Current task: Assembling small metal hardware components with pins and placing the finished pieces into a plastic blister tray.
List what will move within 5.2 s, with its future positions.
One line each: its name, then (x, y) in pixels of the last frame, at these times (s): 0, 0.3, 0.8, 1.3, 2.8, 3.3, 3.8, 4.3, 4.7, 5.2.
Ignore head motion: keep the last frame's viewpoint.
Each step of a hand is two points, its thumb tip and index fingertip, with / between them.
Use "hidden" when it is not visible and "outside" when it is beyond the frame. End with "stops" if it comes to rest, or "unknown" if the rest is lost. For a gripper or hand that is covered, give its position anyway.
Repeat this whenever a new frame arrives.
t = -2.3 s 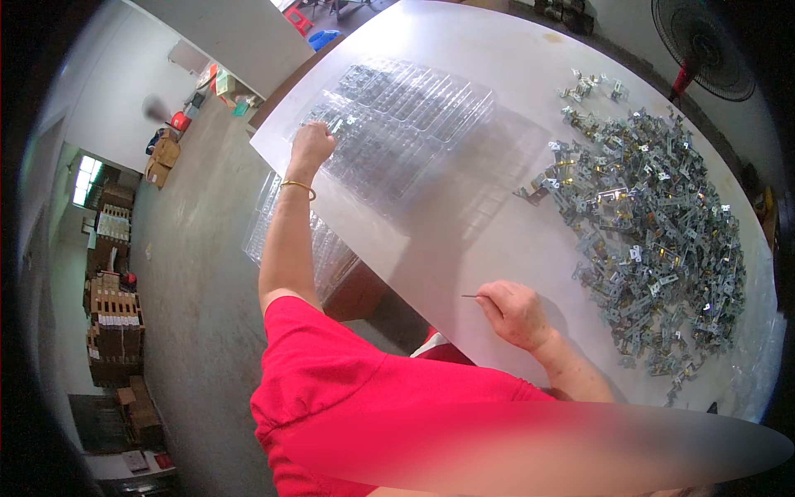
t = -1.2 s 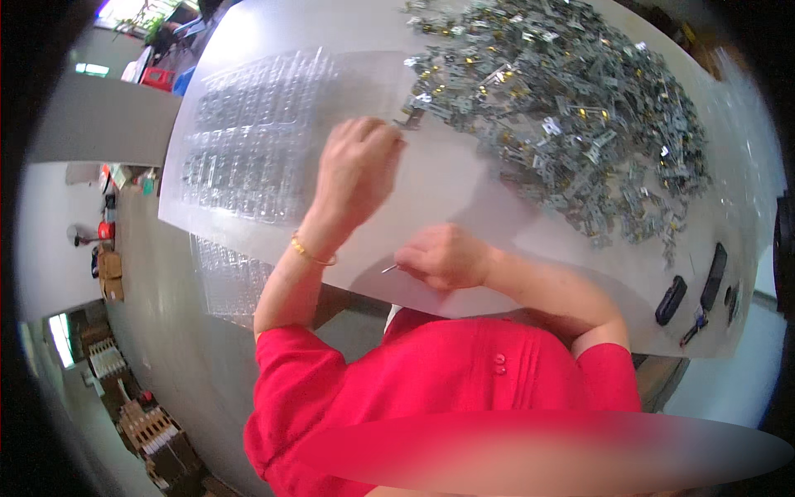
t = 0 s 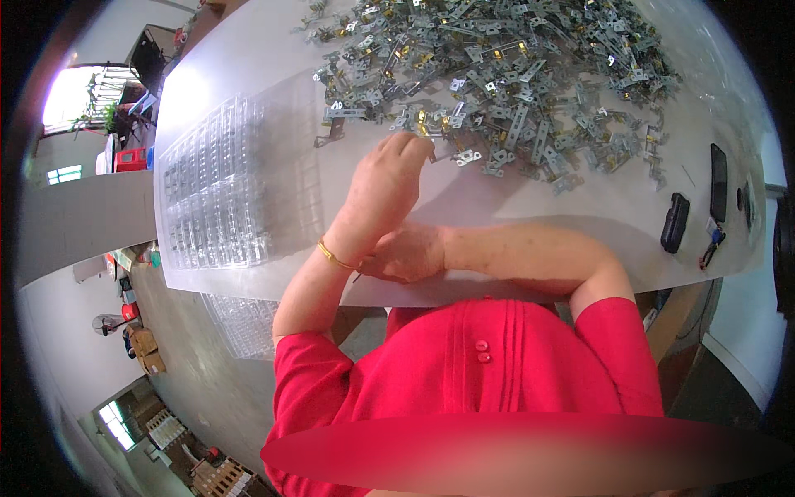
thin metal pin: (358, 277) (357, 278) (362, 287) (379, 231) (385, 71) (392, 78) (405, 44) (395, 67) (393, 72) (414, 80)
small metal hinge bracket: (445, 155) (425, 122) (365, 181) (369, 184) (373, 77) (382, 85) (400, 92) (365, 81) (365, 83) (402, 89)
left hand: (413, 158)/(429, 151) (396, 111)/(403, 108) (337, 186)/(342, 183) (355, 185)/(348, 174) (365, 76)/(378, 88) (379, 88)/(370, 87) (394, 92)/(388, 95) (344, 77)/(361, 86) (352, 81)/(364, 89) (383, 94)/(383, 97)
right hand: (362, 272)/(359, 269) (376, 273)/(376, 266) (389, 282)/(382, 276) (397, 234)/(396, 227) (402, 78)/(408, 73) (403, 83)/(405, 65) (408, 57)/(414, 51) (404, 78)/(413, 77) (405, 82)/(411, 78) (424, 78)/(408, 83)

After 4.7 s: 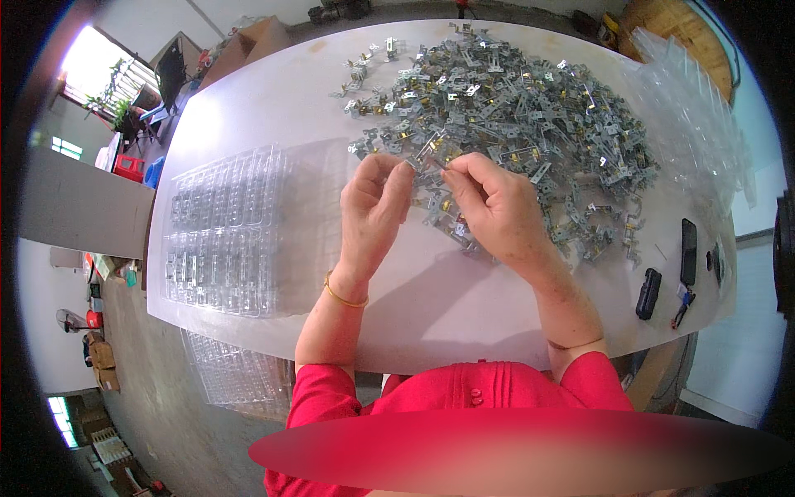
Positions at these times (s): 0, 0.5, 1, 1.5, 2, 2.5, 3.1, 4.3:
thin metal pin: (441, 165) (455, 174) (457, 173) (453, 169) (448, 158) (440, 170) (442, 177) (444, 165)
small metal hinge bracket: (414, 169) (444, 181) (445, 183) (426, 183) (402, 158) (426, 193) (437, 180) (425, 175)
left hand: (404, 165)/(410, 174) (428, 182)/(426, 185) (434, 187)/(429, 194) (392, 152)/(440, 155) (386, 157)/(415, 147) (418, 170)/(435, 190) (439, 188)/(430, 192) (412, 171)/(423, 193)
right hand: (450, 177)/(455, 173) (465, 175)/(449, 176) (465, 175)/(469, 171) (461, 181)/(463, 174) (463, 158)/(457, 162) (452, 178)/(456, 175) (452, 182)/(455, 175) (460, 176)/(465, 170)

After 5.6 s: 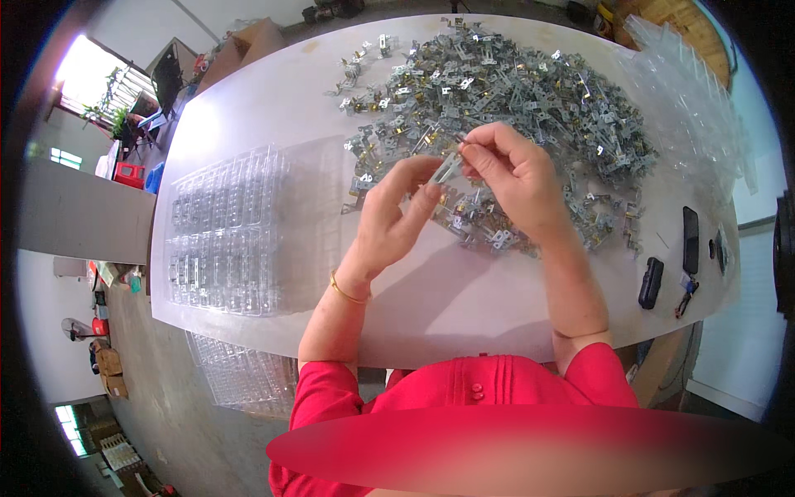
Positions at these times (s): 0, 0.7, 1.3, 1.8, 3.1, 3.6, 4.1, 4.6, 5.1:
thin metal pin: (460, 140) (443, 157) (451, 160) (432, 175) (379, 277) (378, 280) stops
small metal hinge bracket: (445, 170) (431, 157) (426, 181) (392, 220) (182, 219) (194, 199) (200, 201) (202, 198) (221, 192)
left hand: (440, 185)/(437, 165) (432, 181)/(430, 164) (440, 187)/(428, 159) (384, 240)/(379, 229) (189, 215)/(189, 218) (202, 200)/(200, 206) (206, 202)/(203, 207) (206, 201)/(204, 203) (215, 174)/(210, 180)
right hand: (463, 152)/(463, 149) (457, 166)/(461, 162) (460, 174)/(465, 170) (453, 182)/(457, 178) (392, 276)/(387, 272) stops

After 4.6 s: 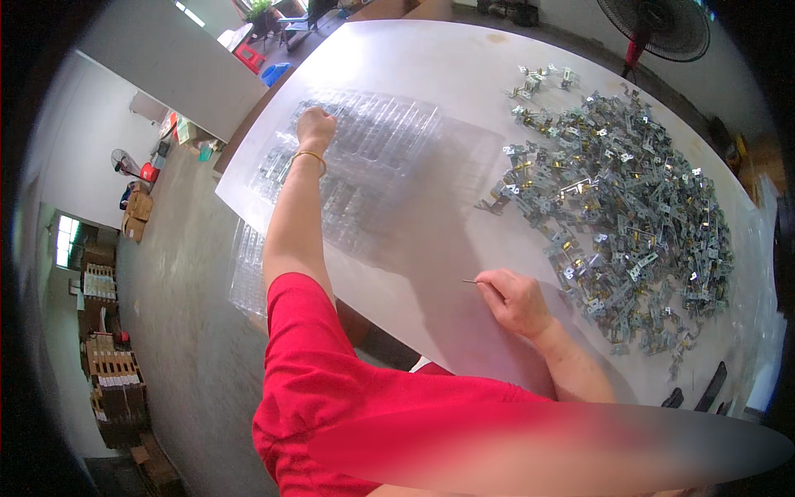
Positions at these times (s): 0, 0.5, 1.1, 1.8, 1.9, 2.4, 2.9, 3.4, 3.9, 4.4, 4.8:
thin metal pin: (470, 281) (467, 280) (462, 282) (461, 282) (462, 281) (597, 213) (604, 220) (605, 227) (603, 224) (607, 214) (602, 215)
small metal hinge bracket: (329, 113) (357, 118) hidden hidden hidden hidden hidden hidden hidden hidden hidden
small metal hinge bracket: hidden hidden hidden (523, 197) (521, 192) (552, 209) (579, 211) (578, 218) (587, 232) (569, 216) (575, 211)
left hand: (332, 118)/(327, 119) (362, 100)/(352, 102) (505, 202)/(518, 195) (501, 202)/(511, 197) (510, 195)/(518, 186) (555, 192)/(565, 185) (581, 212)/(586, 201) (577, 218)/(582, 202) (583, 235)/(587, 225) (572, 203)/(572, 197) (577, 209)/(574, 199)
right hand: (484, 285)/(485, 280) (482, 285)/(483, 281) (478, 290)/(478, 285) (474, 289)/(475, 285) (475, 288)/(476, 283) (599, 232)/(599, 229) (609, 234)/(610, 232) (610, 237)/(615, 230) (608, 232)/(613, 225) (615, 229)/(617, 224) (608, 232)/(609, 227)

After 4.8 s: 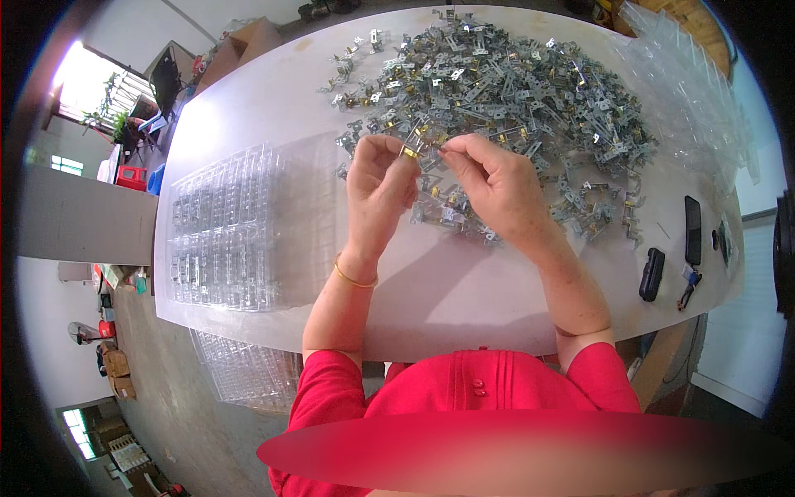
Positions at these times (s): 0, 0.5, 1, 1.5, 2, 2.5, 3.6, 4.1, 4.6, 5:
thin metal pin: (435, 145) (443, 149) (455, 158) (442, 168) (471, 121) (433, 150) (436, 163) (445, 144) (443, 149) (456, 153)
small metal hinge bracket: (409, 159) (411, 159) (455, 178) (436, 173) (432, 144) (415, 164) (435, 175) (420, 160) (418, 162) (443, 163)
left hand: (409, 156)/(402, 149) (409, 158)/(401, 152) (439, 181)/(437, 173) (430, 171)/(430, 168) (416, 153)/(431, 124) (396, 146)/(427, 158) (440, 165)/(446, 167) (402, 145)/(421, 151) (403, 147)/(420, 151) (439, 172)/(440, 164)
right hand: (450, 157)/(451, 151) (454, 155)/(458, 150) (461, 159)/(454, 171) (451, 174)/(454, 170) (482, 120)/(469, 127) (449, 157)/(448, 159) (454, 162)/(454, 157) (460, 154)/(461, 150) (459, 159)/(462, 156) (464, 162)/(454, 154)

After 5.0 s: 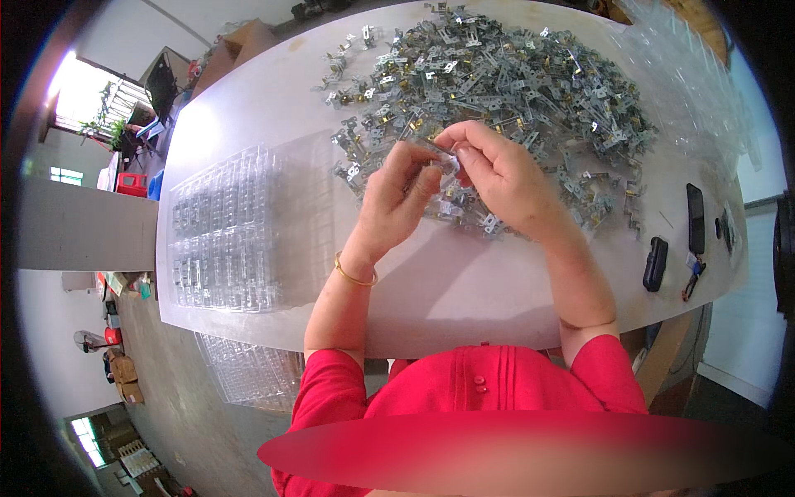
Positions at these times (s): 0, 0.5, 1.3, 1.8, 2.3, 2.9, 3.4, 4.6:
thin metal pin: (451, 147) (447, 127) (459, 120) (439, 146) (440, 145) (453, 127) (462, 124) (377, 285)
small metal hinge bracket: (439, 157) (446, 156) (449, 151) (431, 136) (438, 143) (449, 156) (453, 154) (195, 264)
left hand: (435, 167)/(435, 158) (443, 172)/(435, 159) (436, 178)/(447, 131) (437, 167)/(415, 109) (446, 174)/(421, 113) (438, 183)/(442, 138) (450, 173)/(438, 149) (196, 266)/(193, 266)
right hand: (459, 155)/(449, 148) (457, 134)/(457, 130) (472, 122)/(473, 120) (459, 153)/(465, 154) (456, 155)/(464, 155) (472, 133)/(471, 127) (468, 131)/(471, 126) (389, 281)/(387, 278)

